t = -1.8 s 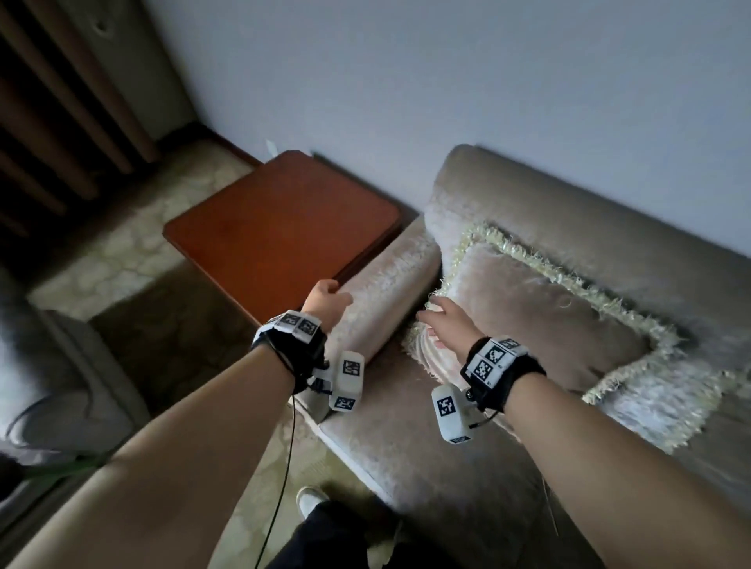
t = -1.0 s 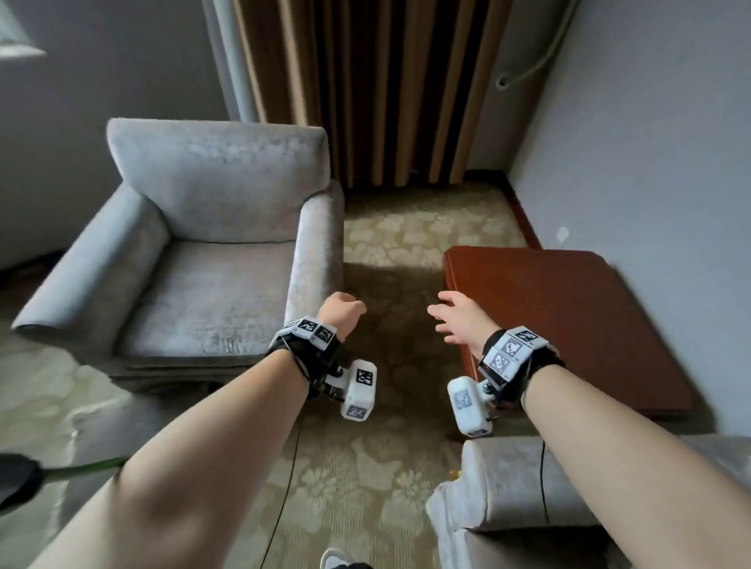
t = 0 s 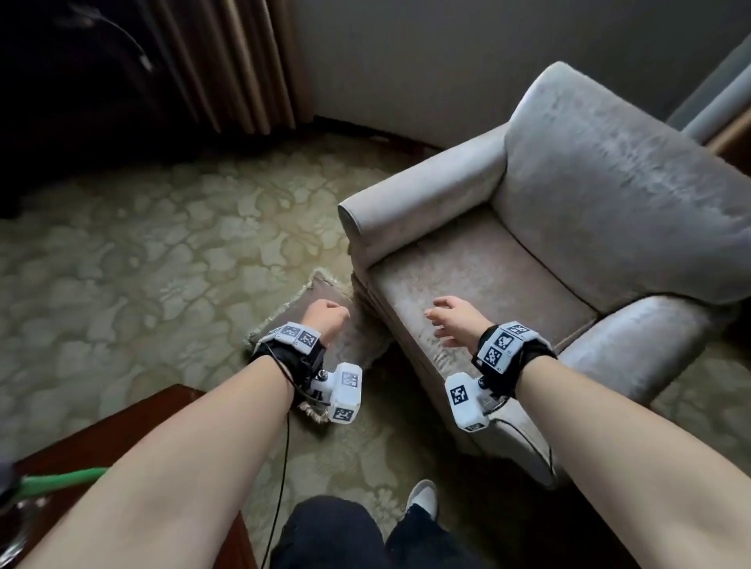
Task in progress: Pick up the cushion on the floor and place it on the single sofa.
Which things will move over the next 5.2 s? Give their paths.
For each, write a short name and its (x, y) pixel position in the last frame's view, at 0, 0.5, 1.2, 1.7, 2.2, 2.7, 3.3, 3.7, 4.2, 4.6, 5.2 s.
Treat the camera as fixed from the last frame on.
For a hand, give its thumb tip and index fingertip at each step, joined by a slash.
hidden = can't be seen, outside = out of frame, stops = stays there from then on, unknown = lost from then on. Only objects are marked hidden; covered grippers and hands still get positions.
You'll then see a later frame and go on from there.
taupe velvet fringed cushion: (329, 343) (329, 343) (329, 343) (315, 338) (317, 342) (304, 326) (288, 279) (304, 199) (453, 153) (546, 161) (565, 179)
left hand: (346, 316)/(351, 318) (266, 272)/(269, 271) (279, 309)/(278, 315) (270, 333)/(272, 354) (273, 339)/(279, 354) (260, 326)/(255, 345) (231, 267)/(220, 291) (240, 160)/(225, 187) (399, 64)/(372, 95) (517, 61)/(482, 88) (544, 107)/(524, 112)
right hand: (425, 313)/(431, 303) (346, 267)/(355, 265) (328, 282)/(338, 281) (335, 298)/(342, 289) (328, 303)/(340, 306) (326, 296)/(334, 295) (323, 245)/(332, 245) (362, 171)/(377, 175) (549, 131)/(561, 146) (641, 184)/(659, 190) (609, 215)/(631, 226)

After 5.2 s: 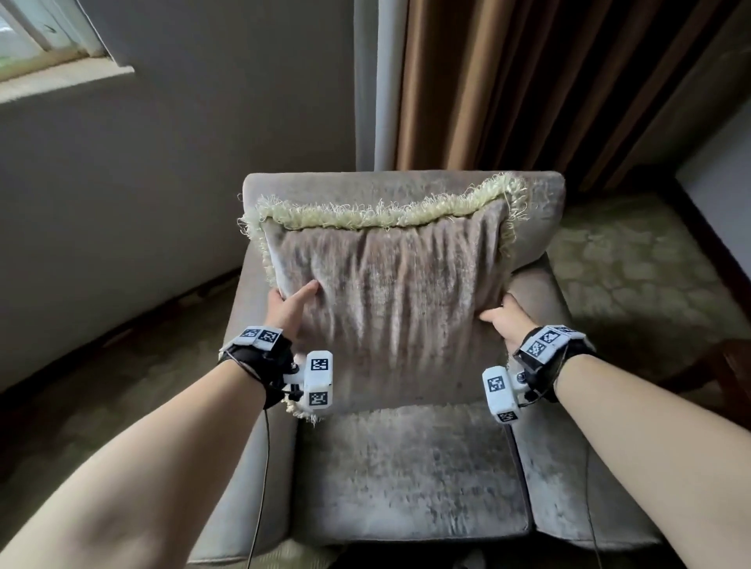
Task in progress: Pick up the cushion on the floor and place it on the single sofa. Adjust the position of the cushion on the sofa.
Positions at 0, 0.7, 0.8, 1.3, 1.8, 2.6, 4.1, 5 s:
taupe velvet fringed cushion: (395, 303) (403, 289) (405, 292) (402, 303) (400, 298) (398, 304) (391, 309) (391, 309)
left hand: (319, 281)/(297, 290) (356, 281)/(336, 283) (361, 281)/(338, 285) (345, 294)/(321, 295) (381, 301)/(372, 277) (358, 363)/(335, 351) (358, 393)/(351, 397) outside
right hand: (475, 316)/(488, 299) (461, 300)/(483, 291) (458, 303)/(480, 297) (455, 311)/(470, 311) (417, 303)/(419, 276) (440, 357)/(452, 332) (440, 406)/(457, 393) outside

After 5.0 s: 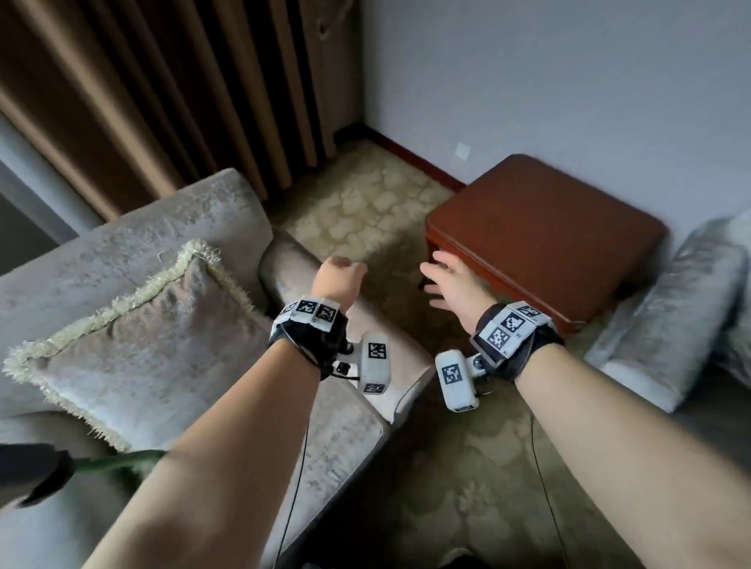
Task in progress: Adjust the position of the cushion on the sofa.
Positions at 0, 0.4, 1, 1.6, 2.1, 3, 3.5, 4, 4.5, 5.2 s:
left hand: (365, 270)/(365, 278) (740, 222)/(707, 217) outside outside outside unknown
right hand: (423, 264)/(431, 252) outside outside outside outside unknown

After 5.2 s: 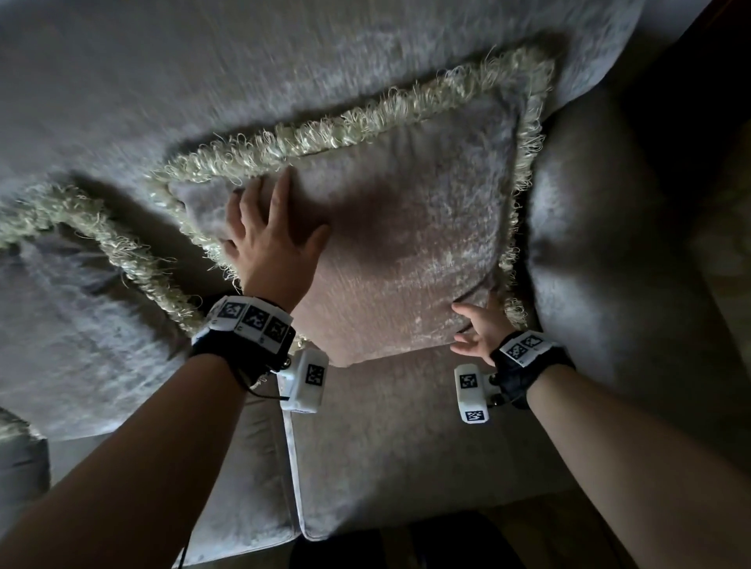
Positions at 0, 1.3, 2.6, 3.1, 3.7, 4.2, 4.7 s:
taupe velvet fringed cushion: (381, 229) (359, 222) (376, 208) (370, 212) (104, 350) stops
left hand: (328, 228)/(283, 171) (259, 264)/(236, 261) (291, 265)/(256, 266) (281, 279)/(244, 257) (103, 387)/(92, 355) outside outside
right hand: (450, 313)/(463, 309) (501, 227)/(500, 232) (504, 223)/(512, 205) (487, 241)/(510, 210) (292, 333)/(318, 288) (100, 431)/(147, 382) (127, 396)/(163, 368)

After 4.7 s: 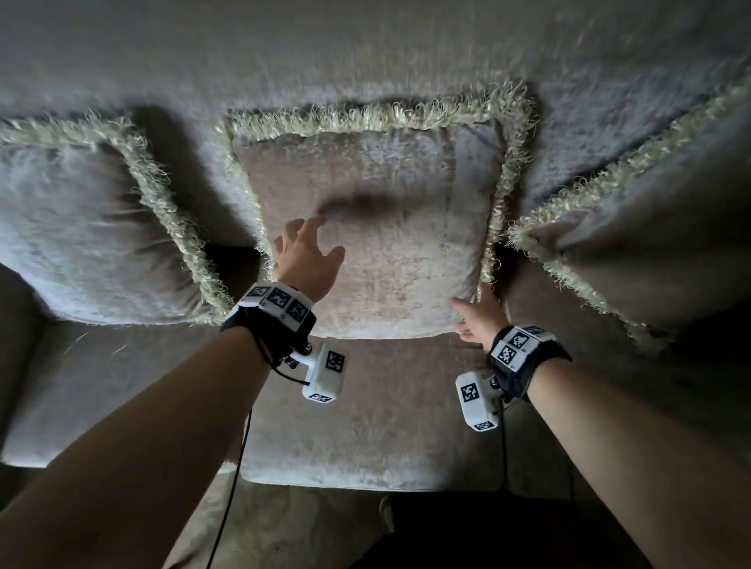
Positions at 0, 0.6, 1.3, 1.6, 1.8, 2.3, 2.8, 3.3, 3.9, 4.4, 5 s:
taupe velvet fringed cushion: (375, 223) (379, 224) (367, 224) (361, 199) (366, 187) (387, 179) (385, 192) (386, 196) (379, 203) (389, 227) (389, 227)
left hand: (340, 246)/(322, 218) (363, 210)/(329, 144) (305, 204)/(274, 187) (269, 191)/(249, 182) (264, 196)/(253, 199) (288, 193)/(272, 197) (289, 204)/(275, 206) (300, 205)/(273, 202) (271, 215)/(252, 191) (142, 219)/(143, 201) outside
right hand: (451, 298)/(469, 284) (436, 285)/(453, 281) (445, 280)/(447, 277) (456, 238)/(457, 243) (472, 197)/(474, 200) (503, 176)/(502, 175) (486, 196)/(489, 183) (474, 206)/(485, 193) (434, 207)/(472, 164) (290, 211)/(328, 176) (83, 278)/(126, 253)

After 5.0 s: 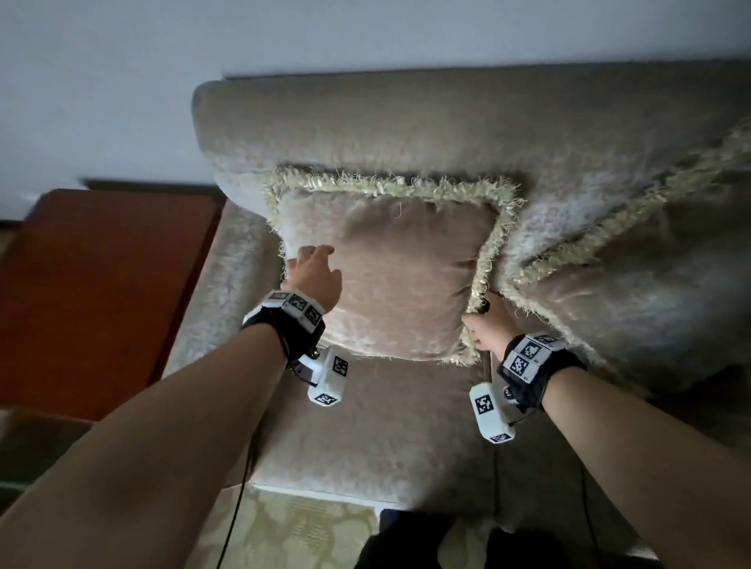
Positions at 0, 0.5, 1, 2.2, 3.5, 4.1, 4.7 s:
taupe velvet fringed cushion: (385, 267) (389, 262) (399, 262) (394, 231) (381, 242) (378, 243) (355, 274)
left hand: (336, 269)/(330, 248) (356, 247)/(337, 201) (355, 243)/(334, 226) (308, 253)/(306, 262) (302, 255)/(294, 258) (311, 272)/(295, 253) (169, 263)/(140, 259)
right hand: (460, 319)/(475, 297) (438, 326)/(433, 342) (434, 326)/(440, 323) (484, 253)/(488, 256) (461, 264)/(466, 260) (449, 281)/(458, 276) (316, 237)/(334, 213)

